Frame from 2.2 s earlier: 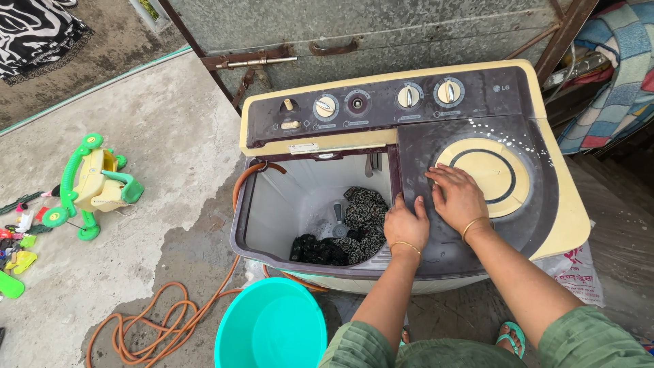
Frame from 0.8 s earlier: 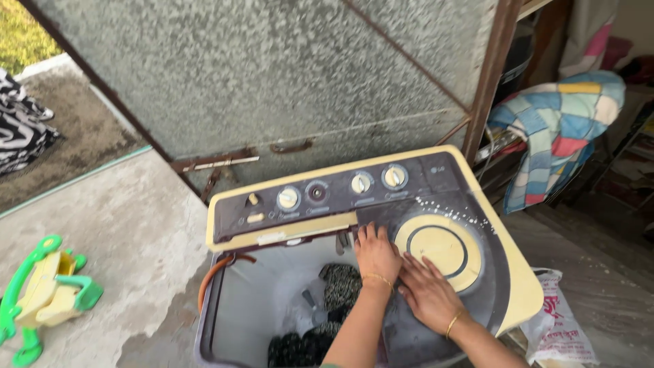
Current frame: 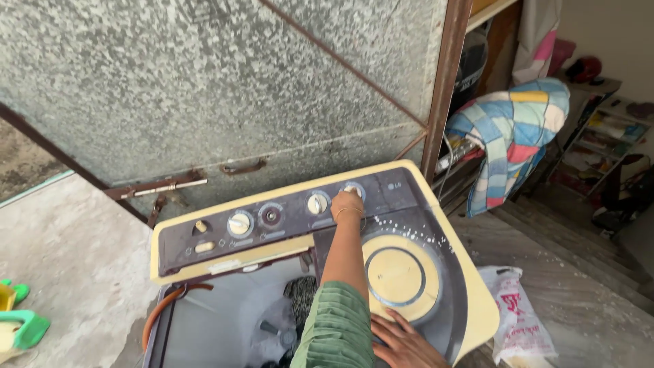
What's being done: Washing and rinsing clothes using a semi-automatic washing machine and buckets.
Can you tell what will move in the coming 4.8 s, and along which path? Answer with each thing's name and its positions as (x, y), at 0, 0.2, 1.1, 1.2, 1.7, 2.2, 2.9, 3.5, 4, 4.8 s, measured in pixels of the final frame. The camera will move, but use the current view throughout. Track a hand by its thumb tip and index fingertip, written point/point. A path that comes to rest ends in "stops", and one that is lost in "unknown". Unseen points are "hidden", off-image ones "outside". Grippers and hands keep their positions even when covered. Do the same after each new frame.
left hand: (356, 191)/(350, 200) (385, 233)/(369, 215) outside outside outside outside outside outside outside (378, 314)/(343, 304)
right hand: (379, 356)/(372, 341) outside/(363, 328) outside outside outside outside outside outside outside (410, 348)/(403, 320)

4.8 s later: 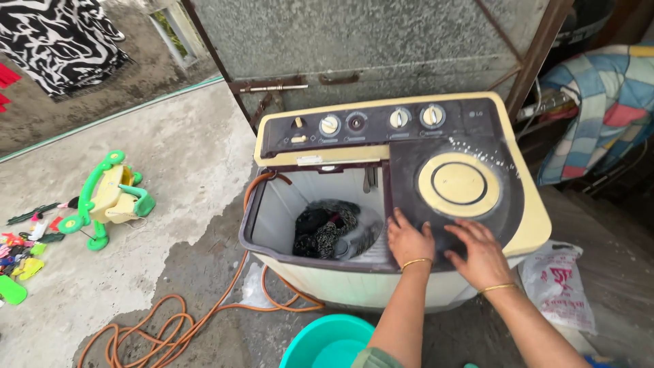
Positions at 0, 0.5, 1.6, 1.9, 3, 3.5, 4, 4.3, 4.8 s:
purple and cream spin dryer lid: (465, 196) (465, 196) (460, 190) (468, 133) (471, 58) stops
translucent inner spin cover: hidden hidden hidden (439, 205) (430, 131) (433, 134) (428, 136) stops
left hand: (425, 223)/(395, 209) (400, 208)/(385, 223) (382, 192)/(381, 215) (354, 134)/(387, 150) (448, 244)/(427, 262) (453, 245)/(427, 268) (450, 243)/(429, 269) (450, 245)/(433, 263) (452, 244)/(436, 264)
right hand: (448, 253)/(447, 229) (439, 153)/(441, 136) (451, 286)/(438, 275) (445, 245)/(437, 218) (422, 123)/(435, 104) stops

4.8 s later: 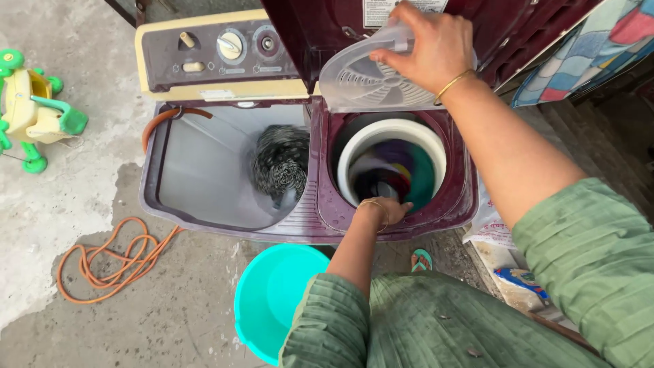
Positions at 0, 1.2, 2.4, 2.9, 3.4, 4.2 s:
translucent inner spin cover: (383, 77) (382, 69) (393, 81) (401, 76) (409, 72) (411, 28)
dark green garment: (421, 174) (355, 165) (285, 186) (263, 308) (331, 293) hidden
dark purple garment: hidden (398, 174) (398, 174) (398, 174) (398, 174) (406, 153)
left hand: (411, 203)/(393, 218) (374, 212)/(381, 199) (245, 177)/(258, 171) (254, 311)/(246, 303) (319, 194)/(319, 186) (386, 155)/(394, 139)

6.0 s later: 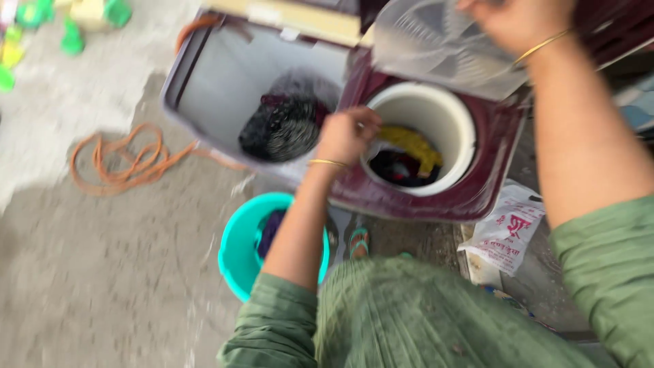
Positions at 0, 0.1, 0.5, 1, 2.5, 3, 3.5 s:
translucent inner spin cover: hidden (451, 39) (442, 32) (442, 7) hidden hidden hidden
yellow and white clothes: (412, 146) (412, 146) (412, 146) (407, 150) (280, 246) stops
left hand: (370, 129)/(377, 121) (401, 136)/(408, 132) (398, 149)/(400, 141) (382, 149)/(380, 142) (268, 182)/(262, 181) (409, 135)/(403, 129) (382, 163)/(383, 144)

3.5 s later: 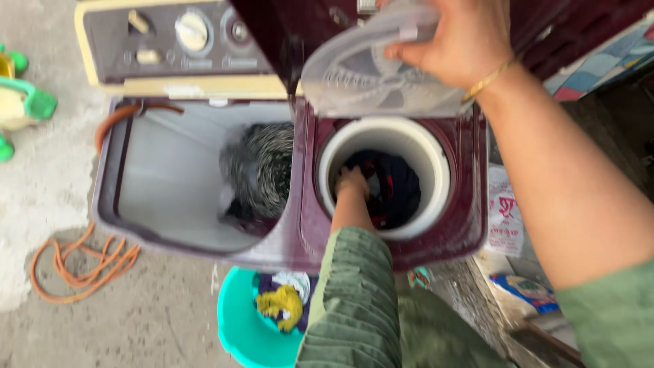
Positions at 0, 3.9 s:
navy garment with red trim: (386, 188) (251, 333)
left hand: (362, 192)/(357, 170) (224, 241)/(218, 231)

